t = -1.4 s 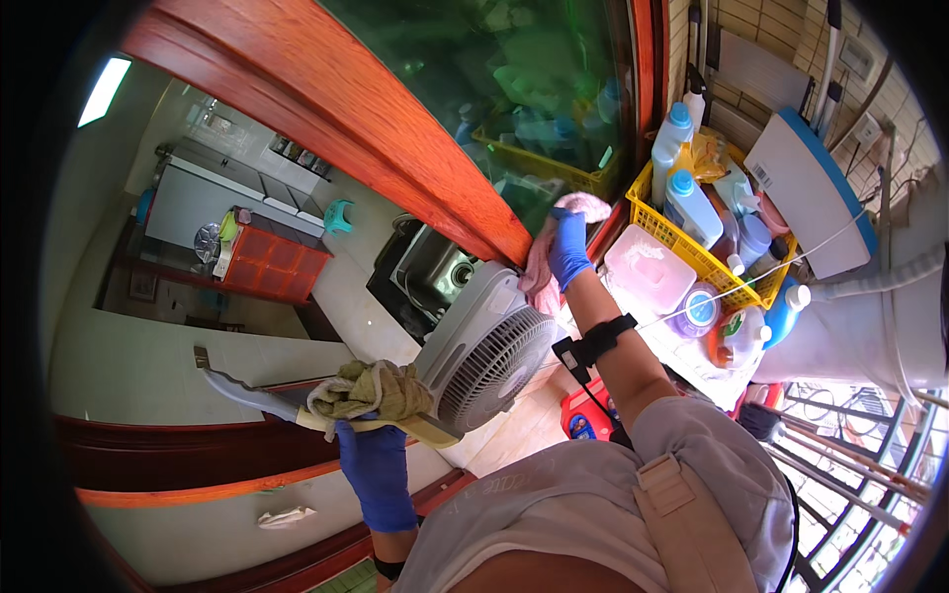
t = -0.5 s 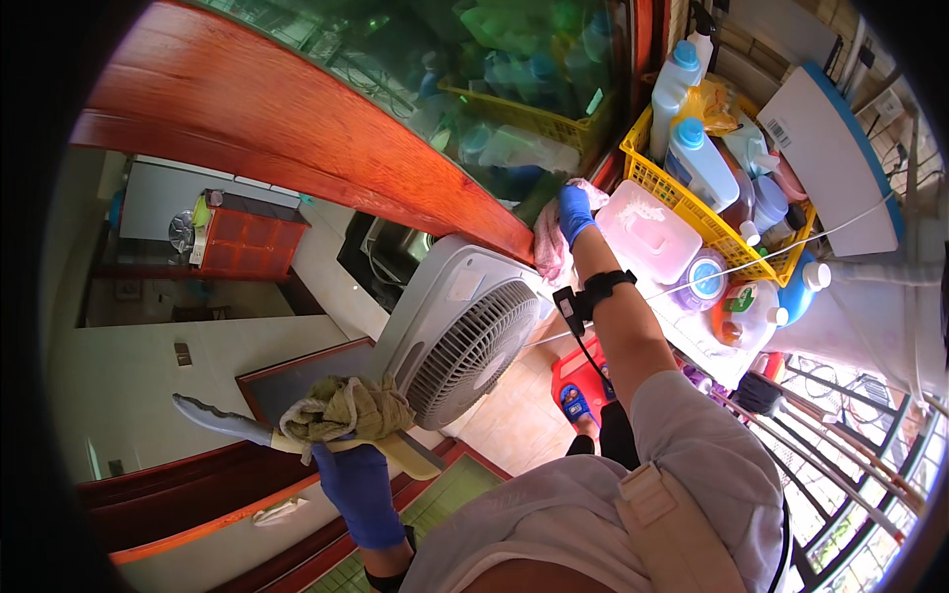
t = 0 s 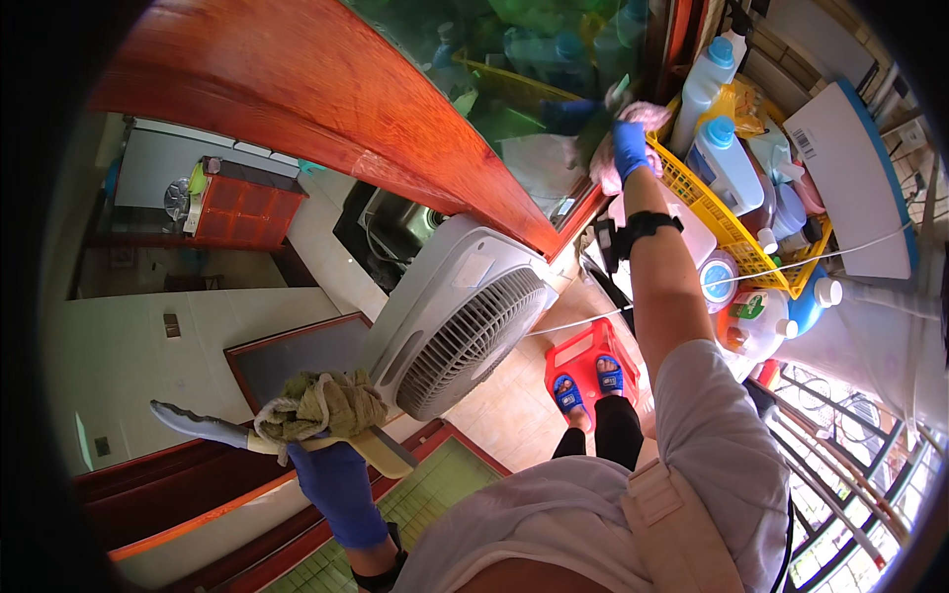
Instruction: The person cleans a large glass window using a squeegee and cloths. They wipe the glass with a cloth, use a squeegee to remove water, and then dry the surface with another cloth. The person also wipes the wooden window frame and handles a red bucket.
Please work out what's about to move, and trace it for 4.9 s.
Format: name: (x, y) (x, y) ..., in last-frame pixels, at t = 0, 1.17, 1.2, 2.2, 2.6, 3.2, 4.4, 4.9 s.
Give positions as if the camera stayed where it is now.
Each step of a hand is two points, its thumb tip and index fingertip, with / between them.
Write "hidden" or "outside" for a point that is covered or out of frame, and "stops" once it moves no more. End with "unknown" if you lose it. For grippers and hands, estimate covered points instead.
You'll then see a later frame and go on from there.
cream squeegee with grey handle: (273, 442) (273, 398) (273, 397) (266, 385) (278, 399) (395, 345) (402, 407) (362, 451)
pink cloth: (620, 145) (418, 385) (423, 370) (461, 450) (461, 460) (469, 454) (361, 385) (355, 333)
olive green cloth: (322, 408) (283, 352) (283, 351) (399, 366) (405, 377) (427, 395) (438, 435) (421, 396)
left hand: (323, 429)/(294, 412) (260, 377)/(295, 353) (259, 377)/(293, 353) (253, 371)/(281, 332) (254, 397)/(270, 295) (442, 370)/(379, 294) (387, 453)/(392, 332) (350, 372)/(362, 301)
right hand: (612, 129)/(624, 117) (436, 394)/(412, 264) (439, 378)/(417, 253) (399, 324)/(357, 273) (363, 317)/(334, 292) (346, 339)/(373, 294) (371, 337)/(356, 338) (362, 433)/(360, 388)

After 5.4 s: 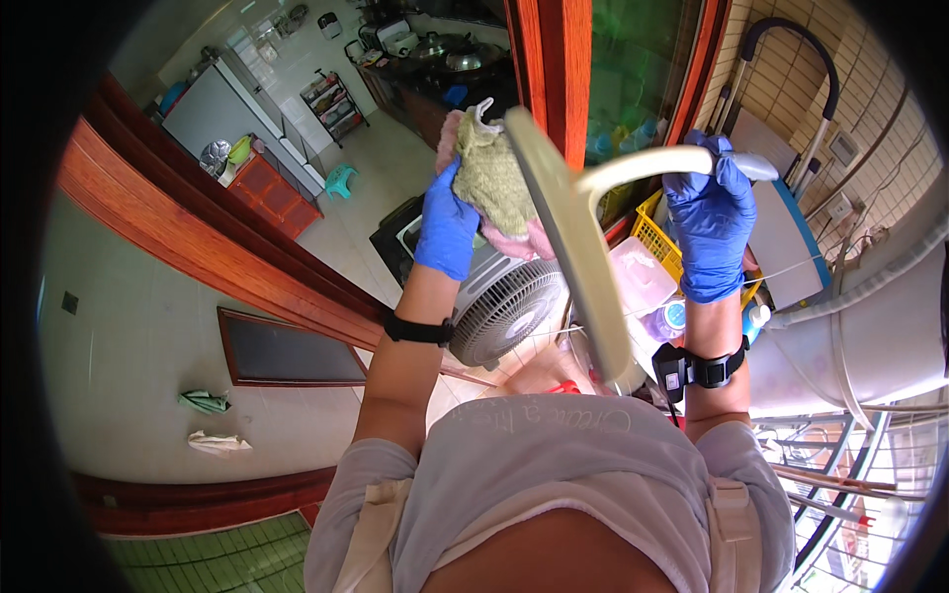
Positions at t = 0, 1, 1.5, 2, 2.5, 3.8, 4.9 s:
cream squeegee with grey handle: (638, 168) (740, 105) outside outside (650, 17) (674, 248) (684, 217)
pink cloth: (507, 234) (608, 242) (508, 172) (549, 237) (544, 232) (573, 165) (626, 167)
olive green cloth: (494, 178) (573, 228) (525, 231) (519, 232) (510, 237) (587, 223) (627, 240)
left hand: (462, 156)/(466, 133) (558, 190)/(562, 152) (499, 199)/(499, 164) (490, 198)/(489, 166) (485, 202)/(484, 173) (577, 190)/(571, 160) (617, 197)/(614, 159)
right hand: (717, 166)/(704, 141) (748, 147)/(721, 131) outside outside (648, 42)/(656, 20) (689, 255)/(665, 256) (699, 242)/(698, 220)

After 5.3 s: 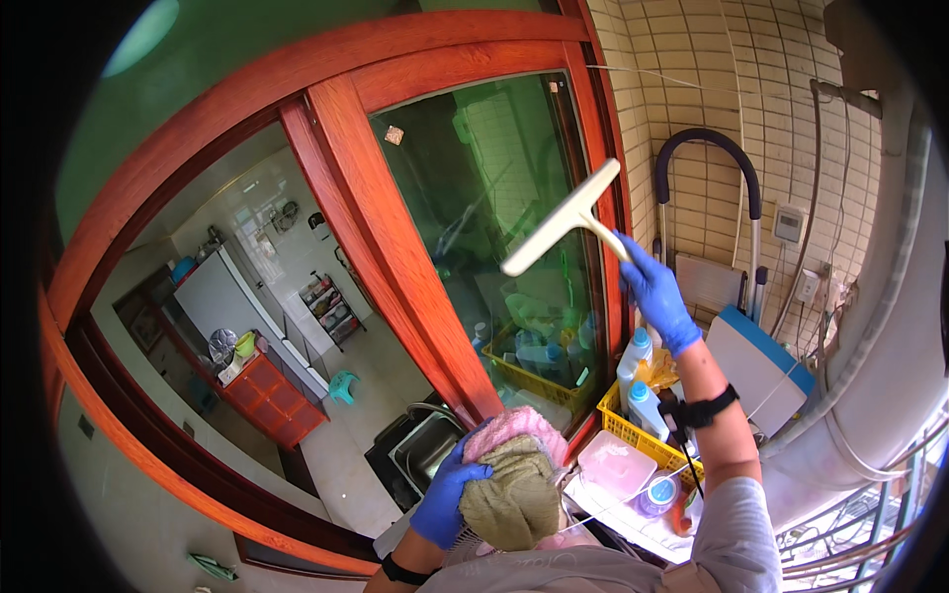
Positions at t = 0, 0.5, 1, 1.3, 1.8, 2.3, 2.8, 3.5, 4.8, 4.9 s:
cream squeegee with grey handle: (608, 239) (564, 114) (567, 139) (568, 172) (585, 306) (594, 383) (581, 430) (573, 502) (571, 434) (576, 425)
pink cloth: (516, 433) (457, 455) (455, 453) (459, 468) (460, 483) (466, 495) (481, 496) (503, 466) (523, 561) (512, 561)
olive green cloth: (512, 494) (467, 511) (464, 509) (463, 517) (458, 529) (460, 534) (473, 534) (507, 515) (490, 514) (488, 505)
left hand: (490, 472)/(496, 430) (443, 492)/(445, 449) (439, 493)/(437, 453) (438, 502)/(437, 466) (433, 514)/(427, 482) (431, 517)/(427, 490) (449, 516)/(443, 490) (492, 504)/(490, 458) (452, 515)/(468, 514) (446, 520)/(461, 517)
right hand: (622, 265)/(617, 236) (574, 131)/(571, 119) (571, 157)/(571, 145) (570, 191)/(569, 179) (585, 320)/(582, 312) (592, 394)/(585, 392) (581, 438)/(573, 440) (597, 511)/(585, 497) (586, 449)/(579, 447) (585, 441)/(578, 439)

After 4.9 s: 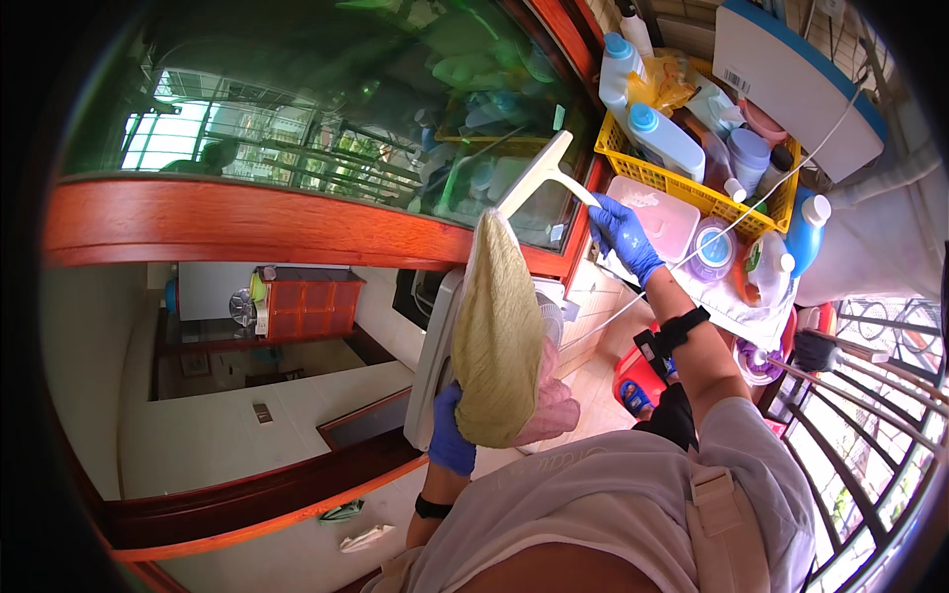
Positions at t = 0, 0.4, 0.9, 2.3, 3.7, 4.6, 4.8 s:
cream squeegee with grey handle: (574, 187) (579, 142) (583, 128) (562, 235) (570, 214) hidden hidden
pink cloth: (549, 403) (538, 413) (555, 422) (556, 430) (564, 388) hidden hidden
olive green cloth: (497, 338) (476, 410) (496, 409) (504, 408) (524, 319) hidden hidden
left hand: (453, 384)/(473, 366) (425, 426)/(448, 399) (457, 430)/(468, 413) (463, 441)/(475, 404) (510, 374)/(514, 337) unknown
right hand: (593, 208)/(584, 204) (586, 160)/(574, 154) (581, 141)/(574, 135) (567, 247)/(555, 260) (602, 230)/(581, 263) unknown

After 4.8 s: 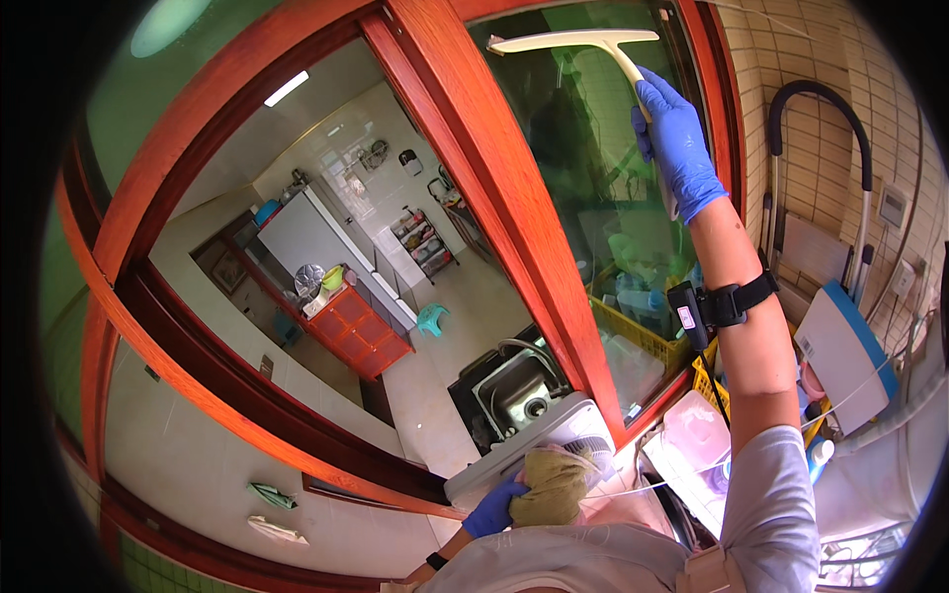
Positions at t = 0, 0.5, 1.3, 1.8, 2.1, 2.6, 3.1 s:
cream squeegee with grey handle: (627, 67) (629, 125) (657, 331) (659, 369) (660, 404) (659, 415) (671, 415)
right hand: (640, 84)/(628, 73) (638, 147)/(633, 130) (658, 347)/(660, 328) (658, 381)/(662, 365) (661, 414)/(665, 401) (663, 425)/(666, 413) (673, 426)/(676, 415)

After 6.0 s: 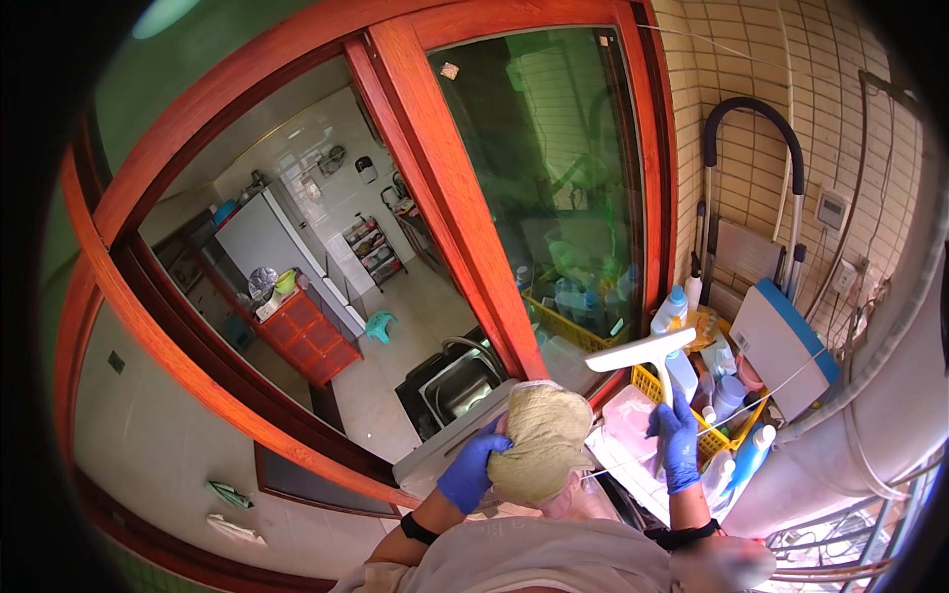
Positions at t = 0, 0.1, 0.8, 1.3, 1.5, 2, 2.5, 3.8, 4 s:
cream squeegee with grey handle: (663, 377) (642, 382) (446, 365) (408, 343) (408, 319) (412, 315) (375, 365) (233, 75) (231, 77)
pink cloth: (564, 497) (552, 504) (508, 450) (463, 415) (477, 401) (475, 395) (416, 390) (302, 197) (286, 232)
olive green cloth: (540, 442) (544, 443) (501, 339) (451, 347) (451, 326) (456, 320) (507, 62) (273, 31) (273, 31)
left hand: (508, 448)/(527, 415) (518, 446)/(535, 415) (481, 346)/(493, 334) (415, 311)/(444, 288) (412, 289)/(439, 268) (400, 284)/(430, 262) (372, 330)/(388, 283) (246, 36)/(240, 41) (242, 38)/(245, 38)
right hand: (657, 409)/(657, 388) (637, 409)/(639, 383) (486, 387)/(462, 361) (466, 342)/(435, 328) (475, 292)/(450, 281) (470, 357)/(472, 289) outside (289, 106)/(287, 60) (278, 116)/(276, 74)

